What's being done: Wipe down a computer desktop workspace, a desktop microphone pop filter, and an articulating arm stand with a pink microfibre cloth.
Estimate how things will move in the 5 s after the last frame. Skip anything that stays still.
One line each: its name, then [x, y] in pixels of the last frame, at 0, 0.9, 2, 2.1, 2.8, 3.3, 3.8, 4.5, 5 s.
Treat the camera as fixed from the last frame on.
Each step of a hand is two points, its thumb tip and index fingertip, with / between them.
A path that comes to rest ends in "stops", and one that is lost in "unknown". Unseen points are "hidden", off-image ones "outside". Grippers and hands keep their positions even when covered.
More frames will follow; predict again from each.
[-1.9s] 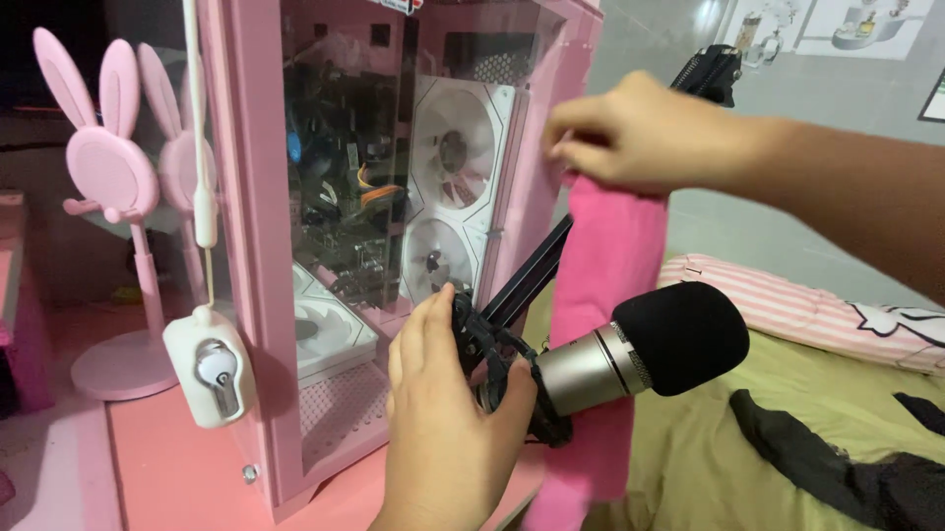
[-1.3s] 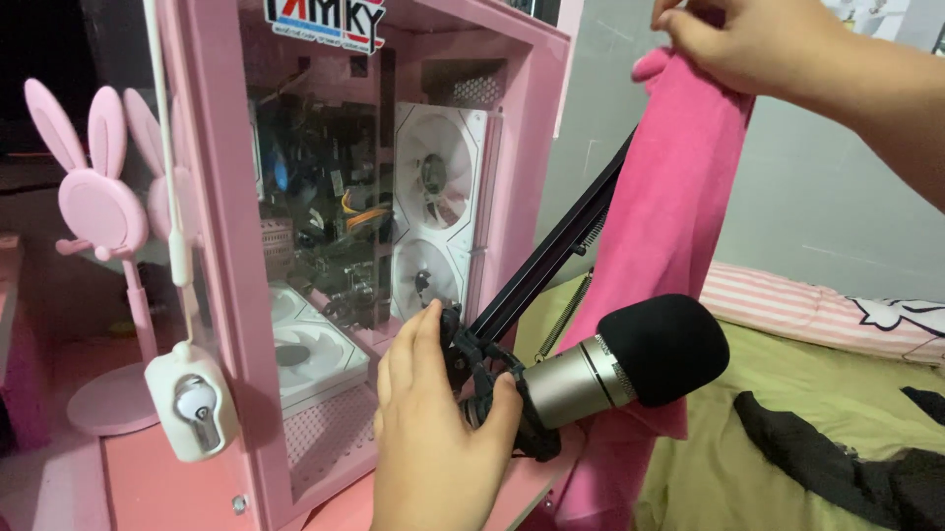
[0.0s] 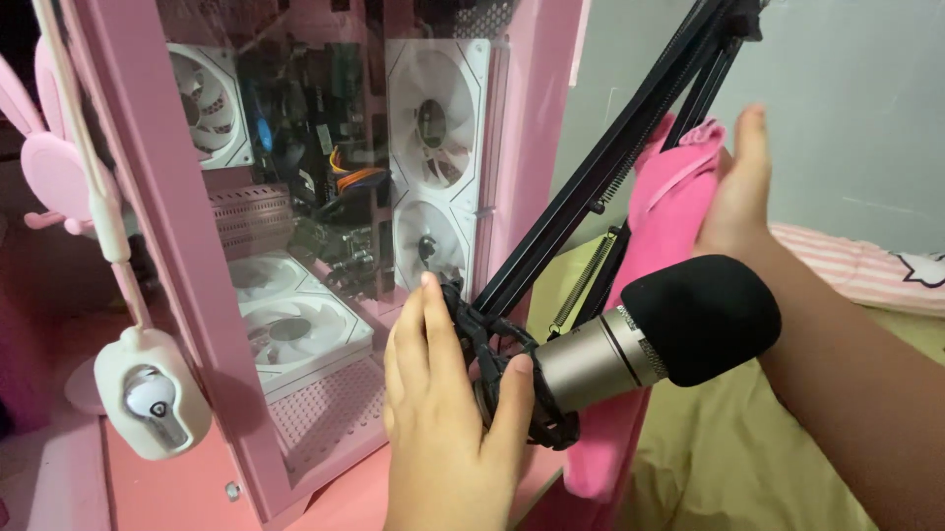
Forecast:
pink microfibre cloth: [657, 243] [619, 411] [764, 225] [768, 223] [688, 468] [656, 477] [659, 472] [632, 469] [626, 479]
left hand: [521, 362]/[424, 282] [521, 366]/[427, 280] [516, 381]/[427, 282] stops
right hand: [749, 117]/[667, 133] [630, 309]/[621, 275] [774, 46]/[784, 34] [771, 47]/[775, 26] [675, 336]/[670, 311] [664, 366]/[656, 335] [662, 332]/[639, 296] [578, 381]/[585, 296] [583, 385]/[588, 287]

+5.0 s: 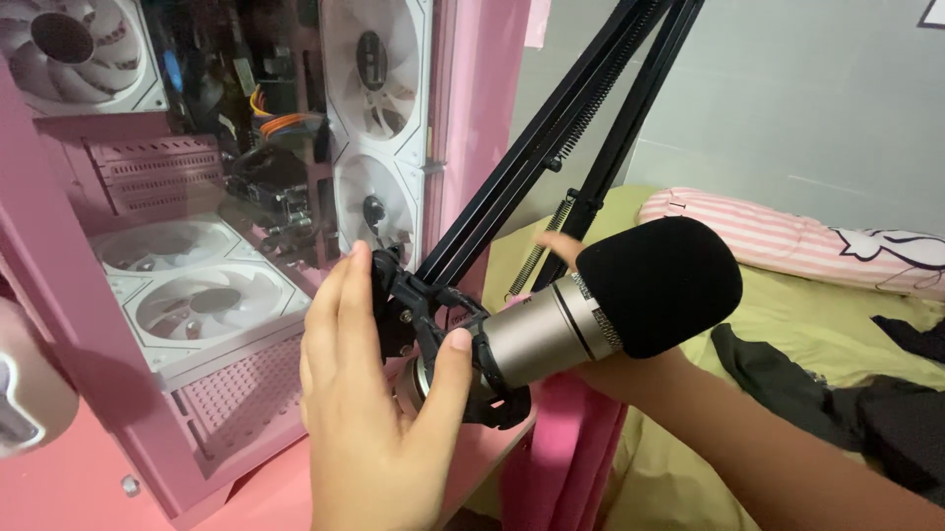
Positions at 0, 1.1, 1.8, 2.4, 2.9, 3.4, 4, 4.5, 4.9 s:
pink microfibre cloth: [569, 435] [581, 449] [578, 450] [582, 450] [565, 458] [584, 422] [601, 408] [565, 423] [576, 434]
right hand: [529, 346]/[535, 247] [549, 352]/[563, 274] [572, 338]/[579, 282] [572, 328]/[574, 267] [538, 364]/[541, 337] [572, 316]/[566, 268] [589, 286]/[589, 237] [531, 339]/[529, 259] [558, 322]/[561, 241]

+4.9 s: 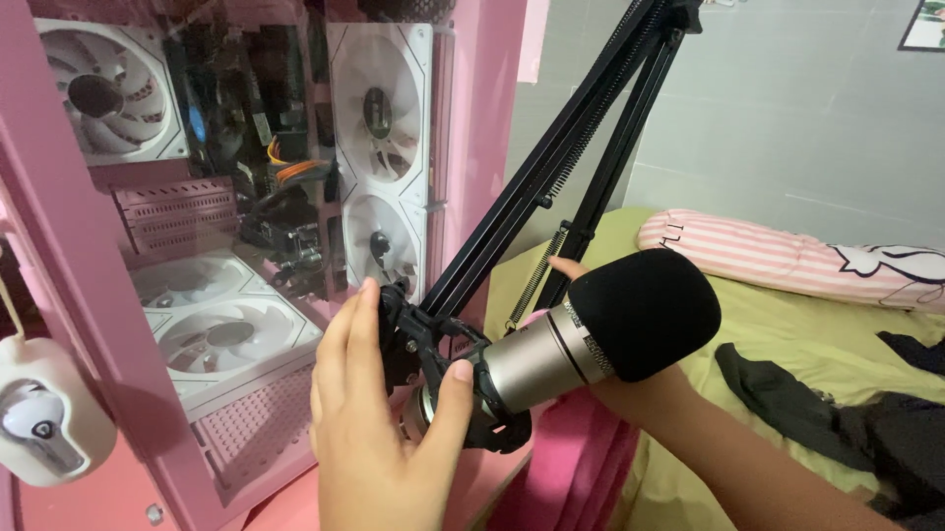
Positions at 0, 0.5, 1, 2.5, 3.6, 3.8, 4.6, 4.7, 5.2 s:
pink microfibre cloth: [579, 454] [619, 403] [615, 399] [668, 398] [684, 390] [679, 391] [646, 389] [647, 389] [652, 398]
left hand: [462, 368]/[364, 282] [460, 372]/[362, 284] [464, 372]/[364, 283] [603, 155]/[557, 143] [589, 146]/[573, 69] [586, 153]/[595, 30] [574, 178]/[562, 79] [579, 177]/[564, 76] [586, 168]/[564, 73]
right hand: [559, 345]/[559, 269] [620, 224]/[600, 200] [632, 193]/[629, 114] [648, 217]/[613, 203] [654, 236]/[618, 208] [654, 230]/[620, 184] [645, 189]/[622, 133] [641, 189]/[619, 139] [647, 197]/[625, 151]

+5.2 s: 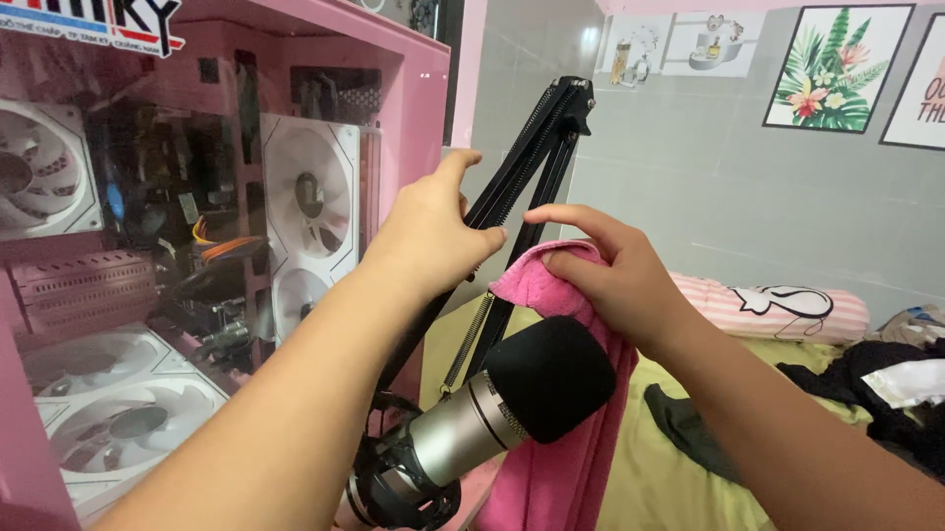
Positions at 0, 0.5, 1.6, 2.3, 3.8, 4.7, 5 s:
pink microfibre cloth: [569, 450] [576, 451] [500, 493] outside outside outside outside
left hand: [499, 237]/[475, 154] [495, 238]/[480, 165] [394, 404]/[362, 297] [371, 515]/[293, 446] [317, 527]/[260, 453] outside/[307, 520] outside/[321, 507]
right hand: [551, 263]/[531, 223] [565, 288]/[544, 250] [514, 374]/[481, 373] [496, 425]/[484, 434] outside outside [283, 480]/[270, 436]

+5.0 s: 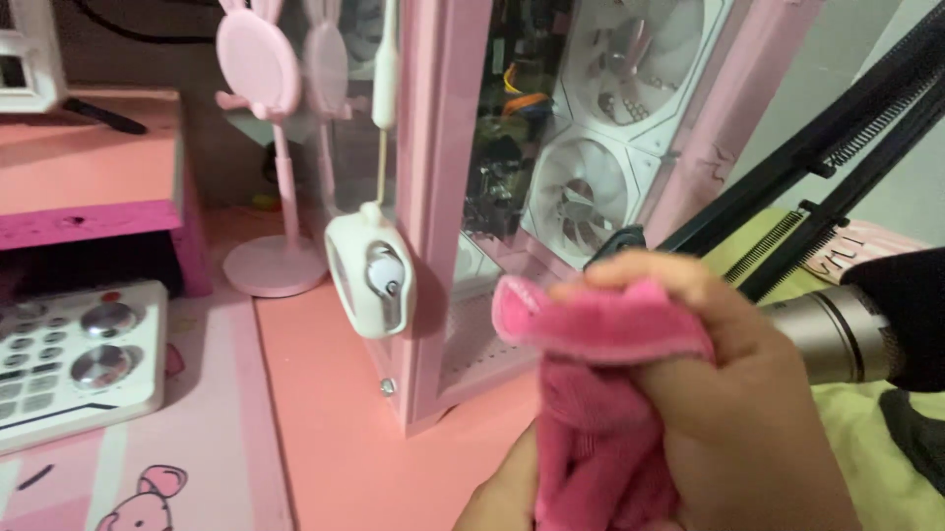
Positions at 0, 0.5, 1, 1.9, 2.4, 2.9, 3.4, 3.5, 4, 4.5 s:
pink microfibre cloth: [598, 398] [305, 315] [397, 325] [282, 343] [257, 239] [292, 273] [311, 282] [305, 285] stops
right hand: [606, 334]/[592, 291] [382, 342]/[345, 253] [503, 267]/[462, 265] [274, 376]/[297, 193] [115, 7]/outside [142, 133]/[153, 130] [169, 145]/[181, 143] [165, 147]/[174, 148] [159, 145]/[171, 151] [155, 146]/[166, 153]

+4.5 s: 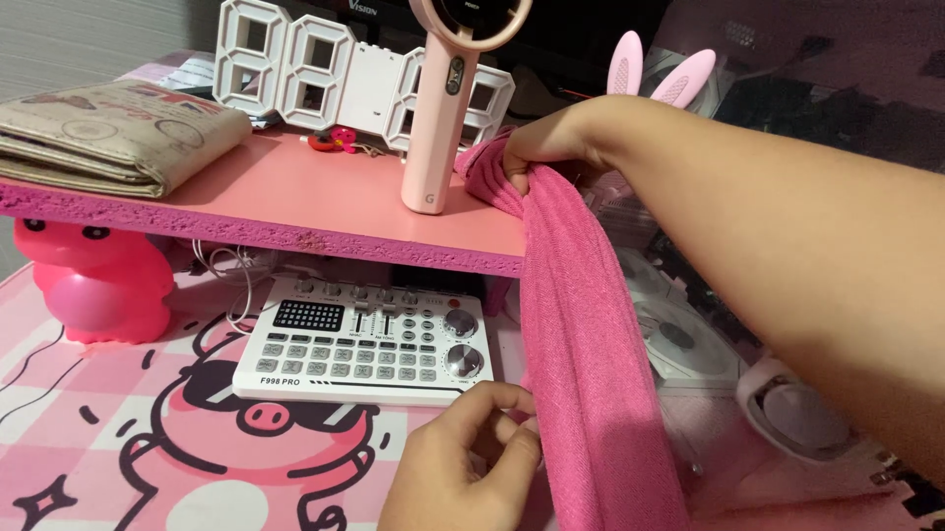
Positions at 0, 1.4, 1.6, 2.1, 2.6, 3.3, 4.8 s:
pink microfibre cloth: [583, 332] [576, 381] [571, 392] [543, 388] [554, 355] [577, 428] [550, 457]
left hand: [534, 434]/[536, 415] [514, 423]/[513, 414] [521, 432]/[520, 419] [535, 457]/[506, 375] [581, 512]/[565, 398] [571, 519]/[563, 480] [528, 377]/[501, 311]
right hand: [519, 188]/[517, 193] [503, 208]/[538, 199] [504, 219]/[537, 204] [502, 254]/[526, 229] [553, 286]/[585, 230] [592, 417]/[612, 372] [533, 519]/[560, 380]

